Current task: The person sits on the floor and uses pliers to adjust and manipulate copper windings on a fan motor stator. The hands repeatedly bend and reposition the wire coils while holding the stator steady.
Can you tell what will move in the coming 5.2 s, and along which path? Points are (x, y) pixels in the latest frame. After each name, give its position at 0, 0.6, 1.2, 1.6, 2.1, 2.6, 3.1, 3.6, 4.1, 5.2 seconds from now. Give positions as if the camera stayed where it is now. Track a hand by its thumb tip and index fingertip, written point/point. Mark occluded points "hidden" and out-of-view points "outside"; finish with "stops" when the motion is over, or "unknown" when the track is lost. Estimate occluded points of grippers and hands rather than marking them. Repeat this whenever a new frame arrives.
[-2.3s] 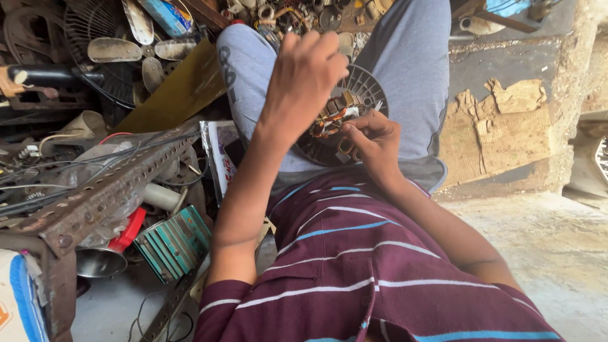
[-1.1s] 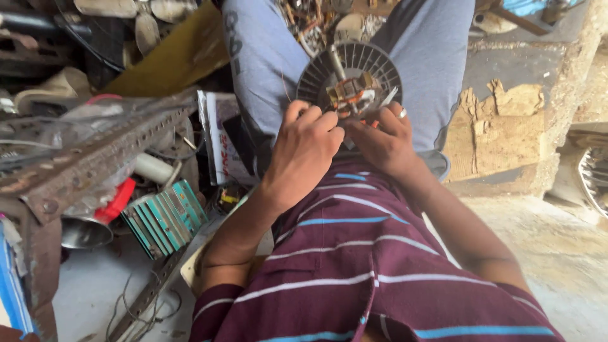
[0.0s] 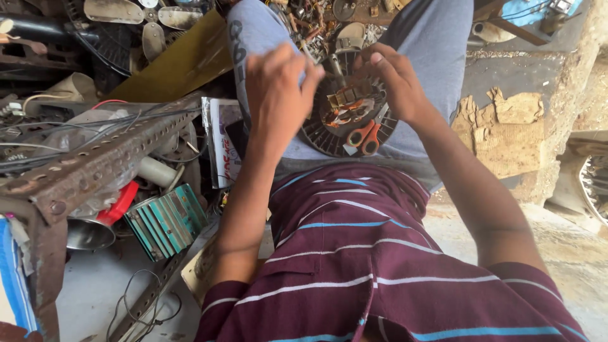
thin copper wire: (337, 77) (338, 122) (344, 84) (336, 75) (352, 116) (347, 109) (343, 103) (329, 74) (338, 94) (344, 98)
left hand: (324, 69)/(309, 74) (331, 139)/(327, 145) (333, 52)/(328, 48) (319, 70)/(306, 71) (353, 165)/(350, 153) (359, 56)/(350, 58) (356, 47)/(342, 47) (308, 62)/(295, 59) (331, 111)/(317, 114) (338, 63)/(330, 58)
right hand: (373, 54)/(356, 71) (348, 135)/(343, 128) (377, 90)/(381, 84) (384, 70)/(359, 66) (373, 72)/(364, 64) (352, 117)/(352, 117) (352, 118)/(352, 123) (367, 53)/(351, 71) (362, 70)/(346, 84) (350, 115)/(355, 111)

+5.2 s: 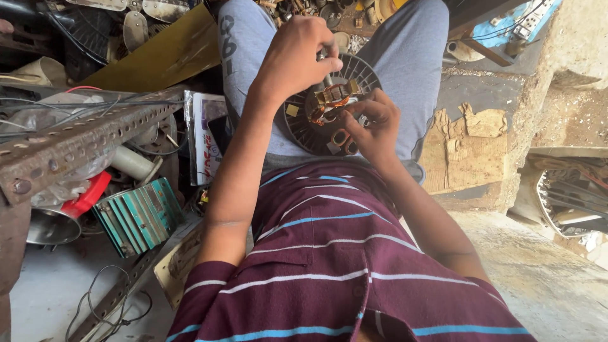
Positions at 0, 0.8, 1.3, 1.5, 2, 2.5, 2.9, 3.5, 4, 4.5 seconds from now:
thin copper wire: (340, 99) (340, 113) (347, 120) (347, 111) (344, 97) (335, 83) (332, 118) (346, 102) (339, 79) (332, 124)
fan motor stator with shaft: (335, 98) (336, 97) (342, 95) (353, 100) (336, 98) (342, 106) (343, 97) stops
left hand: (337, 64)/(330, 58) (336, 142)/(333, 139) (345, 138)/(337, 145) (356, 92)/(347, 92) (340, 71)/(330, 62) (319, 75)/(308, 74) (336, 146)/(334, 135) (356, 60)/(344, 50) (326, 69)/(306, 74) (332, 139)/(324, 144)
right hand: (345, 116)/(350, 113) (357, 78)/(368, 72) (338, 141)/(343, 132) (347, 122)/(347, 121) (351, 113)/(342, 113) (368, 56)/(353, 77) (348, 126)/(339, 115) (348, 119)/(350, 118) (366, 56)/(346, 79) (344, 134)/(339, 122)

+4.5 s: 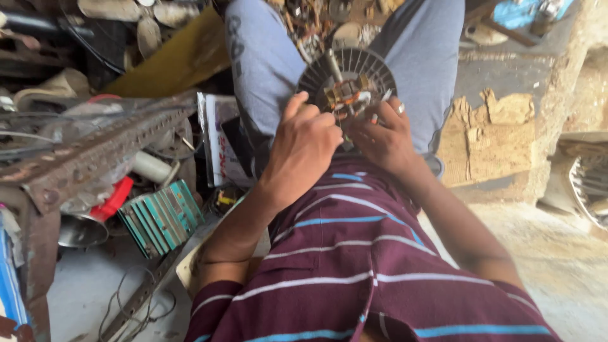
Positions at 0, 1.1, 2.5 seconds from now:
thin copper wire: (340, 122) (353, 101) (353, 100)
left hand: (340, 137)/(332, 143) (369, 49)/(357, 43) (360, 59)/(352, 58)
right hand: (353, 130)/(348, 119) (356, 113)/(358, 111) (358, 110)/(357, 113)

